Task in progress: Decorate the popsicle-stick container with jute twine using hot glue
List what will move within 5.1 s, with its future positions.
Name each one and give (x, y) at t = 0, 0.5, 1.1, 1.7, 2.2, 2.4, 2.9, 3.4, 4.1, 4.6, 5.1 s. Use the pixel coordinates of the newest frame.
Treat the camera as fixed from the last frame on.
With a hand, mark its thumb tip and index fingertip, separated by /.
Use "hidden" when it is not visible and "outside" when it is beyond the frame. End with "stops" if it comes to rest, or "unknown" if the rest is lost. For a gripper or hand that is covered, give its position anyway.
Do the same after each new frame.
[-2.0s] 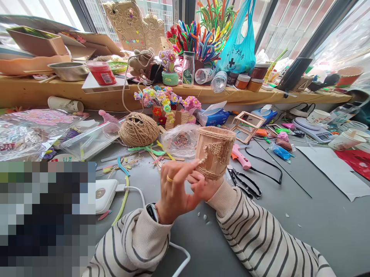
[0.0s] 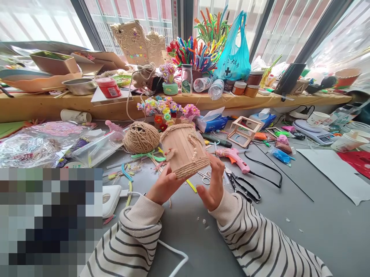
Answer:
twine-decorated popsicle-stick container: (184, 151) (180, 153) (180, 146) (164, 146) (167, 144) (170, 144) (172, 147) (184, 153) (185, 156) (187, 154) (188, 155)
left hand: (178, 172)/(190, 153) (157, 164)/(180, 155) (183, 162)/(169, 143) (167, 157)/(140, 131) (170, 160)/(145, 137) (167, 158)/(150, 139) (161, 147)/(181, 145) (164, 154)/(188, 156) (163, 156)/(182, 153) (188, 172)/(166, 152) (189, 173)/(173, 155)
right hand: (198, 186)/(206, 155) (187, 199)/(201, 164) (190, 176)/(197, 152) (217, 154)/(209, 155) (215, 154)/(207, 156) (214, 155)/(207, 156) (213, 155)/(206, 157) (211, 156)/(204, 158) (209, 157)/(200, 159) (217, 142)/(212, 139) (192, 139)/(192, 143)

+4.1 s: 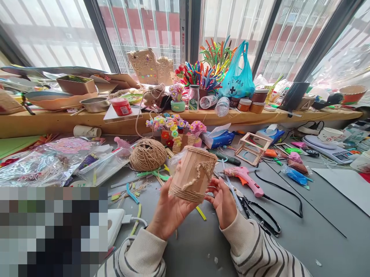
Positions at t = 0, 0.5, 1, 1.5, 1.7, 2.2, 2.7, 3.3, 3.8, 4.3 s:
twine-decorated popsicle-stick container: (193, 175) (196, 173) (198, 176) (210, 175) (212, 175) (212, 171) (209, 180) stops
short piece of jute twine: (179, 242) (179, 242) (179, 242) (179, 242) (179, 242) (179, 242) (179, 242) (180, 246) (188, 240) (186, 245)
left hand: (171, 176)/(191, 172) (197, 196)/(176, 173) (199, 196)/(184, 178) (188, 186)/(184, 172) (193, 192)/(196, 183) (194, 186)/(199, 176) (168, 182)/(168, 182) (176, 226)/(177, 228) (192, 221)/(190, 221) (186, 225)/(181, 229)
right hand: (220, 178)/(210, 180) (230, 164)/(224, 159) (203, 160)/(203, 164) (209, 172)/(210, 171) (210, 171)/(211, 170) (213, 167)/(213, 166) (206, 184)/(207, 183) (207, 181)/(209, 180) (210, 179)/(211, 176) (179, 228)/(183, 223)

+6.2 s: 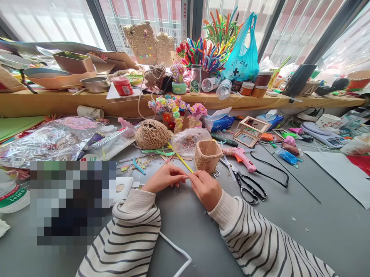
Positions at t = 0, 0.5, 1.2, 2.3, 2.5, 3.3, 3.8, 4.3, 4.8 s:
short piece of jute twine: (188, 176) (188, 176) (186, 172) (184, 173) (184, 174) (184, 179) (182, 171) stops
left hand: (190, 178)/(188, 181) (189, 178)/(189, 181) (187, 173)/(187, 175) (189, 176)/(189, 177) (187, 176)/(186, 178) (186, 180)/(187, 181) (183, 171)/(183, 173) (184, 172)/(184, 174) (179, 171)/(182, 179)
right hand: (192, 177)/(188, 177) (191, 177)/(188, 178) (192, 175)/(188, 174) (189, 171)/(188, 173) (189, 173)/(189, 176) (189, 178)/(187, 182) (188, 173)/(185, 171) (186, 171)/(185, 170) (188, 170)/(189, 171)

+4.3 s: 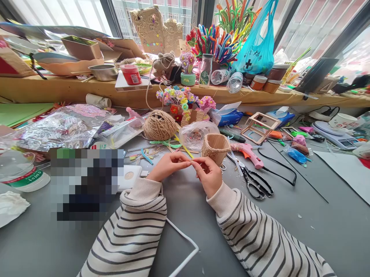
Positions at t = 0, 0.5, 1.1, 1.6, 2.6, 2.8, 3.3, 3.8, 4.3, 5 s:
left hand: (192, 164)/(190, 166) (188, 162)/(190, 170) (191, 159)/(189, 164) (193, 165)/(189, 162) (193, 166)/(188, 155) (192, 166)/(188, 155) (193, 167)/(185, 156) (192, 168)/(186, 152) (194, 167)/(187, 154) (193, 166)/(189, 156)
right hand: (193, 163)/(192, 162) (196, 162)/(196, 163) (195, 162)/(195, 165) (194, 163)/(195, 166) (193, 165)/(193, 167) (193, 164)/(192, 167) (194, 165)/(194, 168) (193, 166)/(193, 170) stops

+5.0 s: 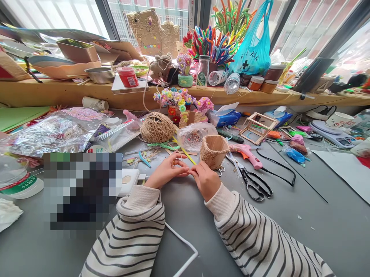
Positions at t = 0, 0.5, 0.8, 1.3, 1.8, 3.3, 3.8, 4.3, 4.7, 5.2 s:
short piece of jute twine: (189, 171) (189, 172) (189, 173) (187, 168) (186, 164) stops
left hand: (192, 168)/(188, 158) (192, 171)/(189, 161) (191, 172)/(188, 163) (188, 166)/(185, 158) (186, 161)/(180, 156) (188, 162)/(181, 155) stops
right hand: (190, 170)/(191, 173) (189, 171)/(191, 175) (187, 172)/(190, 176) (185, 172)/(186, 168) (188, 163)/(186, 165) stops

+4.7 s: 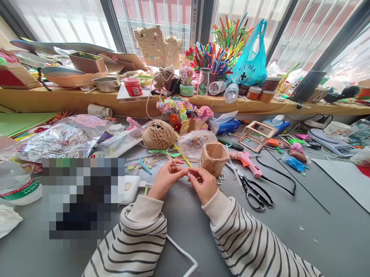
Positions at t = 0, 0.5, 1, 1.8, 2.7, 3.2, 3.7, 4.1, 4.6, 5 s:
right hand: (189, 174)/(186, 170) (187, 175)/(186, 171) (187, 177)/(187, 176) (188, 177)/(187, 176) (193, 172)/(191, 174) (193, 175)/(190, 177) (191, 178)/(188, 179) (190, 177)/(187, 177) (188, 176)/(188, 176) (191, 174)/(190, 174)

